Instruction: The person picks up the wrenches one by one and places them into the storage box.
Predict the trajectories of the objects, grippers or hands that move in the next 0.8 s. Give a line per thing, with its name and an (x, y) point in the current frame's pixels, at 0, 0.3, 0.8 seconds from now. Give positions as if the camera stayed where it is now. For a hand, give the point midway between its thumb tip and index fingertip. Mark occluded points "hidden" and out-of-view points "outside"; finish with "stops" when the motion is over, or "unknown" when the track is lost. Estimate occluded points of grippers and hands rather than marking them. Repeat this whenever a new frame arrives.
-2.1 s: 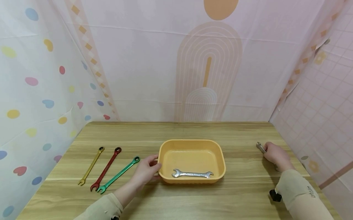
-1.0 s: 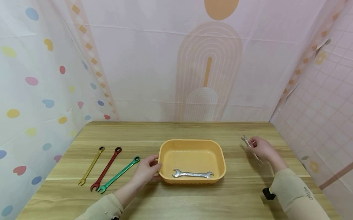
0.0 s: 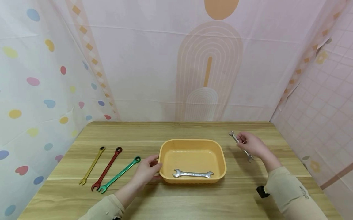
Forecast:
small silver open-ended wrench: hidden (237, 144) (229, 140)

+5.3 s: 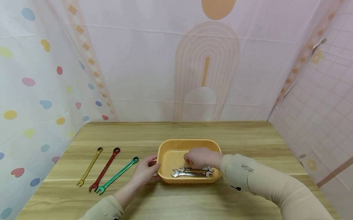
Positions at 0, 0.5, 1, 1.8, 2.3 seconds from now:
right hand: (183, 164) (181, 160) (181, 153) (190, 142) (200, 139)

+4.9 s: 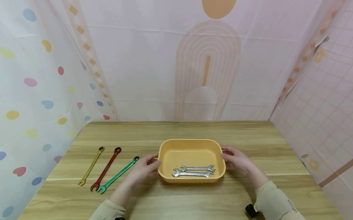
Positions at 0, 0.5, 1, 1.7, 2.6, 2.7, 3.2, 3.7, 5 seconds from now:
left hand: (152, 158) (149, 158) (143, 157) (133, 159) (123, 161) (122, 163) (117, 172) (117, 171) (116, 170)

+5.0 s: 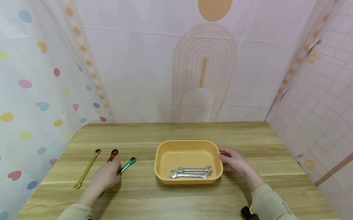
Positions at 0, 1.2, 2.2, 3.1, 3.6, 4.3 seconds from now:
green ratchet wrench: (116, 175) (117, 174) (118, 173) (121, 169) (125, 163) (131, 155)
left hand: (113, 172) (114, 170) (115, 169) (118, 165) (123, 160) (128, 153)

